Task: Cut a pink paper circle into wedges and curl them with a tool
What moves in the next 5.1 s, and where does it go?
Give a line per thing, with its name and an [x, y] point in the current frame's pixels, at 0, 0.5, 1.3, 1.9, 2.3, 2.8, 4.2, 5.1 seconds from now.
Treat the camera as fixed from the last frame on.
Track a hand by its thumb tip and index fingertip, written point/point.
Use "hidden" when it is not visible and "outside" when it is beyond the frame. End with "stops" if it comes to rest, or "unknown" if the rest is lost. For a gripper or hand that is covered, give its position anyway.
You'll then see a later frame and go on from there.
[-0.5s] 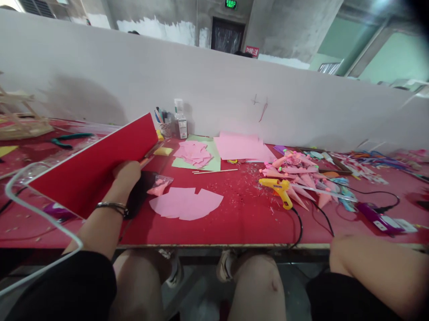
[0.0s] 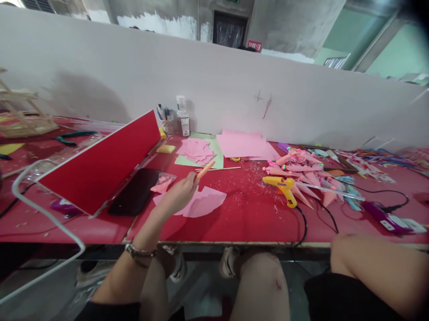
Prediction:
orange marker pen: [204, 171] [253, 200] [222, 193] [245, 201] [254, 193] [239, 201] [237, 206] [246, 201]
pink paper wedge: [212, 199] [212, 199] [207, 199] [227, 214] [227, 208] [226, 212] stops
left hand: [198, 182]/[196, 183] [236, 204]/[240, 200] [193, 200]/[195, 199] [203, 217]/[215, 210] [222, 233]/[228, 219] [231, 234]/[233, 222] [227, 235]/[231, 221] [227, 238]/[231, 223]

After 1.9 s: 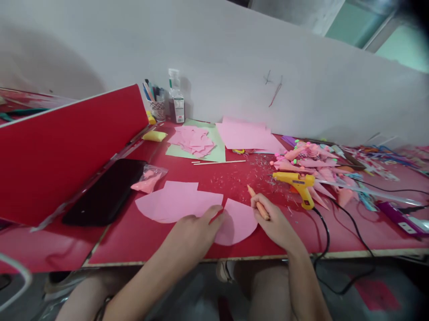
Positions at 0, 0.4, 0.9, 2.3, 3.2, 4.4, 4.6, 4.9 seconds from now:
orange marker pen: [258, 203] [274, 194] [253, 204] [250, 210] [261, 203] [260, 207] [261, 206] [267, 203]
left hand: [204, 224]/[220, 214] [230, 245]/[235, 226] [242, 247]/[242, 229] [236, 248]/[240, 228] [237, 252]/[240, 231] [235, 259]/[241, 235] [235, 260]/[241, 235] [244, 266]/[248, 235]
right hand: [256, 212]/[255, 211] [267, 195]/[262, 187] [250, 195]/[245, 202] [245, 200]/[244, 215] [258, 196]/[251, 203] [256, 196]/[252, 207] [258, 195]/[253, 205] [265, 196]/[257, 197]

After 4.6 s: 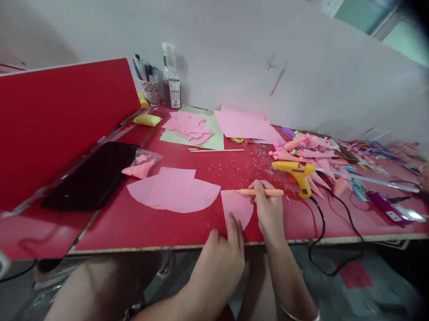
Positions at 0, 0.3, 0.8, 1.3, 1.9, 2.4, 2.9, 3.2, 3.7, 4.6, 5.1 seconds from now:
orange marker pen: [260, 193] [266, 189] [259, 200] [253, 200] [267, 192] [262, 198] [252, 203] [257, 199] [274, 191] [252, 202] [263, 195]
pink paper wedge: [237, 207] [237, 207] [237, 207] [237, 207] [237, 207] [237, 207] [237, 207] [237, 207] [237, 207] [239, 197] [238, 198]
left hand: [232, 246]/[238, 222] [240, 252]/[245, 222] [245, 257]/[244, 224] [237, 249]/[243, 224] [237, 249]/[243, 223] [241, 255]/[244, 234] [242, 250]/[243, 232] [239, 247]/[241, 230] [240, 247]/[243, 227] [235, 243]/[237, 228] [235, 242]/[237, 225]
right hand: [256, 182]/[251, 192] [265, 182]/[255, 184] [245, 193]/[250, 202] [239, 195]/[243, 205] [253, 185]/[254, 194] [251, 190]/[250, 200] [240, 197]/[243, 211] [245, 193]/[246, 205] [262, 184]/[260, 191] [239, 196]/[240, 207] [251, 189]/[250, 198]

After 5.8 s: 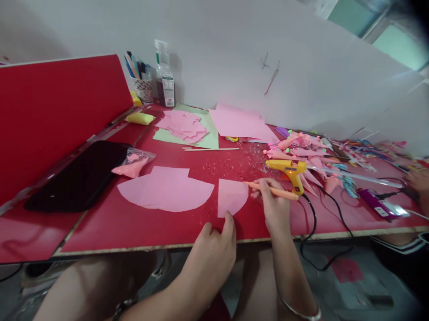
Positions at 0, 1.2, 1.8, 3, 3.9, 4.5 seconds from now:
orange marker pen: [271, 190] [261, 193] [264, 198] [245, 204] [273, 191] [241, 198]
right hand: [262, 182]/[256, 185] [252, 185]/[251, 199] [254, 187]/[251, 200] [236, 197]/[240, 211] [266, 184]/[261, 194] [239, 199]/[229, 190]

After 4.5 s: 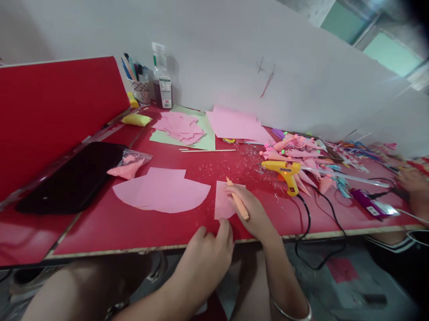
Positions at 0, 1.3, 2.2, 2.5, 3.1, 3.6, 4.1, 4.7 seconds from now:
orange marker pen: [237, 199] [237, 205] [264, 194] [245, 205] [240, 206] [251, 200] [265, 194] [248, 200]
pink paper wedge: [229, 199] [233, 208] stops
right hand: [234, 200]/[225, 191] [230, 198]/[229, 208] [259, 186]/[254, 195] [241, 195]/[238, 205] [233, 198]/[233, 210] [245, 191]/[243, 204] [261, 185]/[256, 194] [243, 191]/[240, 202]

